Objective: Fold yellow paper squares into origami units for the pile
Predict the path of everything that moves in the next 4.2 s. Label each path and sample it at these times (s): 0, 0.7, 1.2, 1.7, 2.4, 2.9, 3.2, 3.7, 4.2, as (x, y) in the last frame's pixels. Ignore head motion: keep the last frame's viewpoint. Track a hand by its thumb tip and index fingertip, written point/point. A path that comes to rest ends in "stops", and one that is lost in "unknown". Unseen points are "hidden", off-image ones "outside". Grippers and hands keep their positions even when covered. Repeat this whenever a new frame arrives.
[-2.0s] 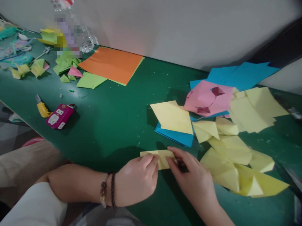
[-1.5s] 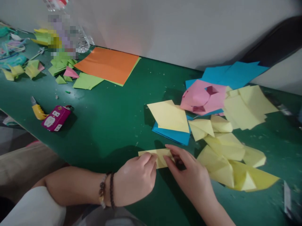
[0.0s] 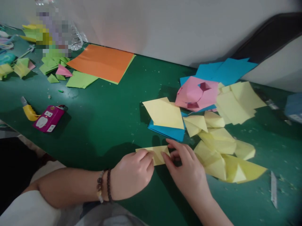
left hand: (150, 164)/(149, 163) (150, 164)/(151, 161) (150, 164)/(150, 162) (149, 161)/(150, 162) (150, 162)/(150, 163) (148, 157)/(152, 160) (144, 151)/(153, 156) (145, 153)/(151, 159) (147, 155)/(151, 160)
right hand: (166, 150)/(166, 140) (166, 150)/(165, 143) (166, 150)/(165, 144) (169, 153)/(168, 146) (161, 184)/(162, 179) (178, 174)/(180, 174) (162, 163)/(164, 170) (152, 164)/(153, 172) (154, 163)/(156, 172)

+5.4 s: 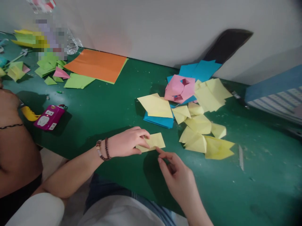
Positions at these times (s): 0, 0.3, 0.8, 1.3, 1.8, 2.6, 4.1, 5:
pale yellow paper square: (151, 143) (151, 143) (149, 143) (155, 140) (154, 145) (156, 135) stops
left hand: (142, 152)/(149, 149) (142, 152)/(148, 149) (146, 151)/(149, 136) (140, 135)/(147, 142) (153, 143)/(147, 139) (149, 143)/(150, 143) (150, 145)/(153, 147) (148, 142)/(153, 142)
right hand: (160, 158)/(160, 159) (173, 151)/(174, 148) (160, 144)/(166, 148) (172, 147)/(164, 140) (166, 148)/(166, 152) (163, 145)/(159, 143) (163, 142)/(162, 143) (156, 146)/(158, 154)

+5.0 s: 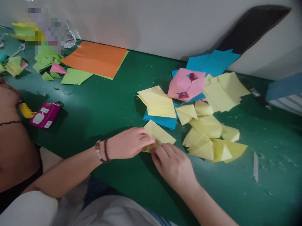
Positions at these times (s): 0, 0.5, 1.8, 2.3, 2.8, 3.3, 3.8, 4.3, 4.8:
pale yellow paper square: (157, 136) (157, 138) (159, 140) (161, 144) (159, 139) (159, 151) stops
left hand: (146, 144)/(152, 144) (147, 146)/(152, 144) (143, 149)/(149, 153) (147, 168)/(152, 150) (145, 170)/(148, 155) (147, 184)/(148, 166) (145, 186)/(148, 168) (143, 184)/(151, 170) (142, 183)/(151, 171)
right hand: (154, 149)/(156, 157) (144, 164)/(146, 167) (184, 154)/(176, 146) (172, 161)/(164, 160) (165, 149)/(162, 149) (167, 161)/(162, 163) stops

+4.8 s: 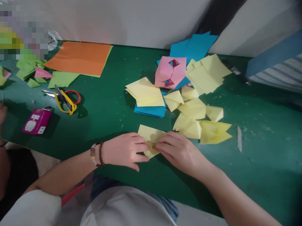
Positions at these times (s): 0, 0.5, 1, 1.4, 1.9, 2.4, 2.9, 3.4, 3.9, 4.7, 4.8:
pale yellow paper square: (151, 139) (151, 139) (151, 140) (152, 140) (152, 140) (153, 141) (150, 141) (149, 138) (157, 127) (152, 126) (154, 129)
left hand: (140, 171)/(146, 159) (140, 170)/(146, 159) (140, 176)/(146, 159) (142, 176)/(145, 159) (141, 178)/(146, 160) (144, 175)/(150, 153) (143, 164)/(144, 153) (146, 157)/(151, 132) (141, 136)/(141, 107) (142, 123)/(141, 127) (143, 125)/(141, 129)
right hand: (159, 146)/(156, 149) (158, 146)/(156, 149) (165, 149)/(160, 148) (159, 180)/(155, 175) (176, 161)/(178, 160) (154, 158)/(155, 162) (164, 142)/(164, 135) (158, 139)/(164, 139) (162, 136)/(172, 122) (162, 135)/(165, 122) (161, 135)/(164, 124)

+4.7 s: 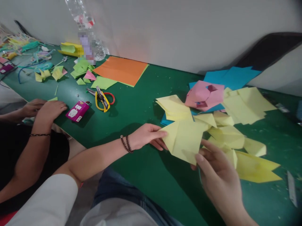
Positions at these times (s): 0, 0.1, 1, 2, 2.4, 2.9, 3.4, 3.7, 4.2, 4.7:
pale yellow paper square: (183, 141) (185, 144) (185, 144) (180, 141) (182, 144) (179, 152) (178, 150) stops
left hand: (174, 134)/(170, 139) (175, 136)/(170, 141) (175, 132)/(173, 140) (172, 132)/(169, 137) (170, 134)/(168, 137) (168, 153)/(165, 152) (164, 169)/(162, 159) (164, 170)/(161, 160) (165, 172)/(164, 160) (163, 172)/(167, 162)
right hand: (193, 152)/(196, 140) (192, 152)/(194, 142) (190, 153)/(190, 157) (193, 156)/(197, 149) (186, 160)/(181, 159) (190, 163)/(181, 164) (186, 158)/(180, 156) (187, 158)/(183, 162) (184, 157)/(178, 157) (184, 157)/(178, 157)

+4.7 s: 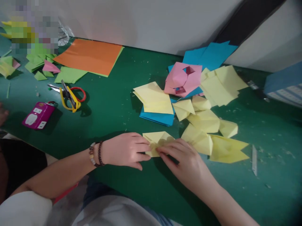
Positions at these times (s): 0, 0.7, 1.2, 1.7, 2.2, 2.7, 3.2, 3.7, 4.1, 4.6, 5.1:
pale yellow paper square: (158, 143) (158, 143) (160, 144) (159, 144) (159, 145) (155, 147) (156, 139) (156, 144) (154, 142) (155, 140) (159, 137)
left hand: (143, 169)/(147, 157) (142, 168)/(148, 158) (143, 170)/(148, 158) (143, 170)/(147, 158) (143, 167)/(147, 158) (149, 160)/(145, 152) (143, 126)/(136, 132) (144, 127)/(134, 136) (145, 126)/(135, 135) (144, 127)/(139, 136) (139, 123)/(145, 138)
right hand: (163, 150)/(158, 151) (162, 149)/(158, 151) (167, 163)/(163, 157) (161, 174)/(163, 170) (172, 149)/(169, 136) (166, 141)/(168, 141) (165, 139)/(171, 132) (167, 142)/(171, 130) (166, 142)/(170, 130) (166, 141)/(170, 129) (170, 138)/(176, 127)

